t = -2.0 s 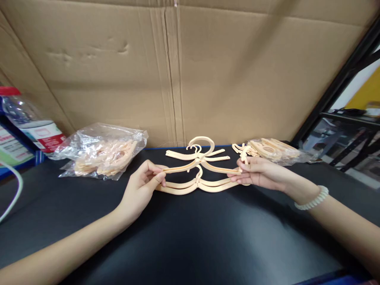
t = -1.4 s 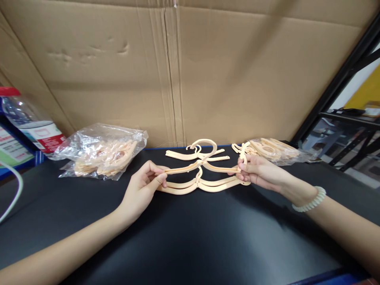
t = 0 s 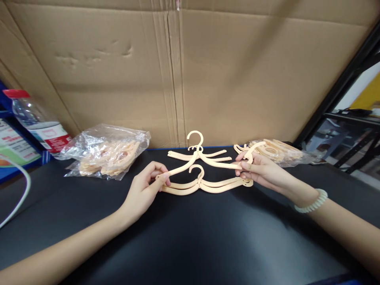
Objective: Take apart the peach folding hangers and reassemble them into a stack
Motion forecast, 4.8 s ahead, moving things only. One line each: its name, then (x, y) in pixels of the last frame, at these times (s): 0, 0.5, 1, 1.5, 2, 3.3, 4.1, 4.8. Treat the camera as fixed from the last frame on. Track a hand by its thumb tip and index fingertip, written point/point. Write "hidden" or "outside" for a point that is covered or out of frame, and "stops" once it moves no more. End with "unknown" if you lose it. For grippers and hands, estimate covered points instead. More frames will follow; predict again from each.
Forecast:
peach folding hanger: (197, 157) (198, 157) (196, 159) (197, 163) (202, 184) (201, 176) (202, 172) (201, 171)
peach hanger end piece: (252, 150) (253, 150) (250, 151) (252, 157) (260, 170) (255, 170) (252, 168) (249, 166)
left hand: (171, 173)/(167, 176) (171, 174)/(167, 177) (175, 181)/(178, 177) (172, 181)/(174, 181) (170, 188)/(172, 195) (169, 185)/(169, 189) (183, 201)/(191, 180) (185, 205)/(189, 177)
right hand: (240, 164)/(239, 161) (238, 169)/(238, 162) (237, 164)/(242, 158) (251, 155)/(250, 154) (260, 170)/(261, 169) (250, 178)/(253, 177) (233, 180)/(223, 164) (221, 205)/(213, 176)

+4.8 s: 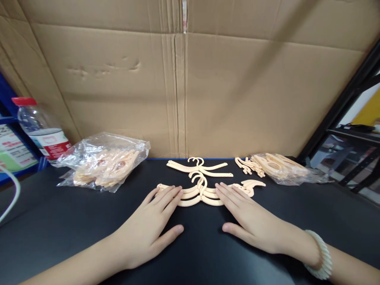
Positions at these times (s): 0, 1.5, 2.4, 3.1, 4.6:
left hand: (182, 226)/(188, 194) (181, 228)/(195, 211) (180, 222)/(194, 205) (178, 219)/(185, 216) (176, 220)/(183, 219)

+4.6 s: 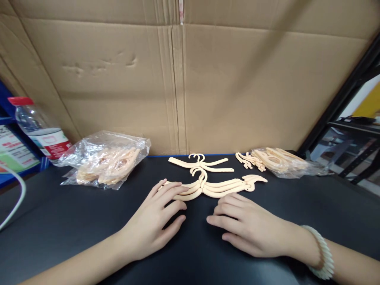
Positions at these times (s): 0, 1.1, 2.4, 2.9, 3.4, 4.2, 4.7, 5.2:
peach folding hanger: (200, 166) (200, 166) (200, 167) (196, 156) (194, 154) (196, 177) (196, 177) (197, 183)
peach hanger end piece: hidden hidden hidden hidden hidden (247, 161) (246, 159) (259, 171)
left hand: (179, 214)/(186, 213) (172, 184)/(176, 168) (185, 168)/(185, 164) (178, 163)/(178, 160) (177, 174)/(175, 173) (178, 201)/(183, 194) (178, 199)/(182, 193) (177, 200)/(179, 196)
right hand: (224, 235)/(208, 224) (226, 228)/(214, 222) (252, 165)/(242, 164) (242, 163)/(233, 162) (243, 162)/(244, 164) (242, 162)/(242, 164) (245, 159)/(246, 160) (242, 187)/(242, 185)

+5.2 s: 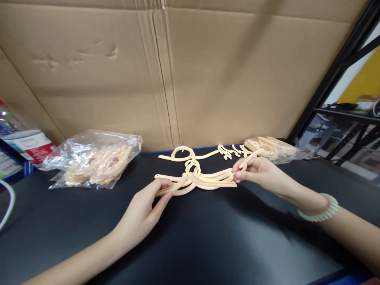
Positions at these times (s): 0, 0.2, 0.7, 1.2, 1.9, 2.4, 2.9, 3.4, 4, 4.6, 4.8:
peach folding hanger: (191, 175) (191, 179) (192, 183) (191, 183) (190, 181) (187, 176) (185, 169) (179, 165) (176, 162) (197, 186) (196, 189)
peach hanger end piece: (249, 158) (246, 157) (240, 164) (238, 166) (239, 164) (242, 162) (246, 160) (250, 160) (246, 161) (245, 176) (246, 176)
left hand: (172, 193)/(174, 189) (172, 193)/(173, 190) (172, 194)/(174, 191) (172, 193)/(173, 191) (170, 193)/(173, 191) (170, 193)/(173, 191) (170, 193)/(174, 190) (168, 190)/(172, 185) (163, 187)/(164, 182) (167, 200)/(170, 206) (169, 200)/(171, 205)
right hand: (233, 175)/(234, 174) (235, 172)/(236, 175) (234, 176)/(231, 179) (234, 178)/(230, 179) (232, 176)/(237, 179) (231, 175)/(238, 177) (231, 170)/(237, 173) (238, 168)/(236, 164) (246, 158)/(241, 156) (246, 173)/(246, 175) (246, 175)/(246, 177)

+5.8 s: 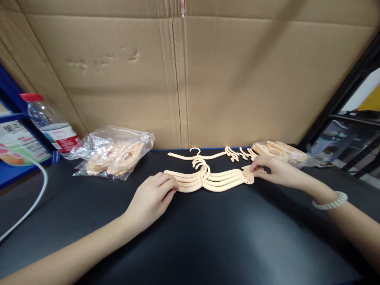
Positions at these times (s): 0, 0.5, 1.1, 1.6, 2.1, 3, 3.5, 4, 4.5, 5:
left hand: (173, 189)/(177, 191) (176, 192)/(180, 195) (177, 192)/(182, 193) (191, 217)/(195, 185) (186, 209)/(189, 179) unknown
right hand: (251, 172)/(252, 175) (254, 165)/(255, 167) (252, 164)/(249, 163) (231, 190)/(222, 173) (228, 196)/(222, 171) (225, 192)/(221, 167) (226, 190)/(219, 168) (238, 175)/(229, 169) (250, 161)/(243, 161) (255, 158)/(248, 159)

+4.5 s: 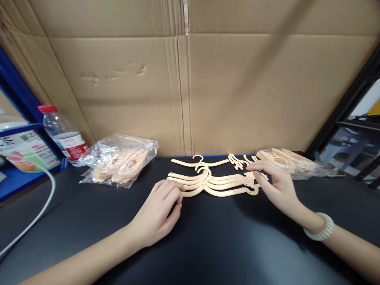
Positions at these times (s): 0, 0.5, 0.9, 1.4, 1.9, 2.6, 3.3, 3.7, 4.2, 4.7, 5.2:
left hand: (177, 203)/(179, 209) (177, 202)/(179, 210) (178, 201)/(179, 210) (178, 202)/(180, 207) (176, 201)/(180, 208) (178, 202)/(180, 209) (176, 203)/(180, 210) (176, 201)/(183, 203) (175, 170)/(181, 169) (189, 167)/(189, 161) (183, 159)/(184, 159)
right hand: (255, 171)/(248, 171) (260, 168)/(253, 169) (285, 152)/(276, 153) (277, 156)/(270, 155) (270, 159)/(264, 159) (265, 164)/(259, 166) (265, 166)/(259, 168) (265, 167)/(259, 167) (262, 167)/(256, 169) (261, 167)/(255, 170) (260, 168)/(253, 170)

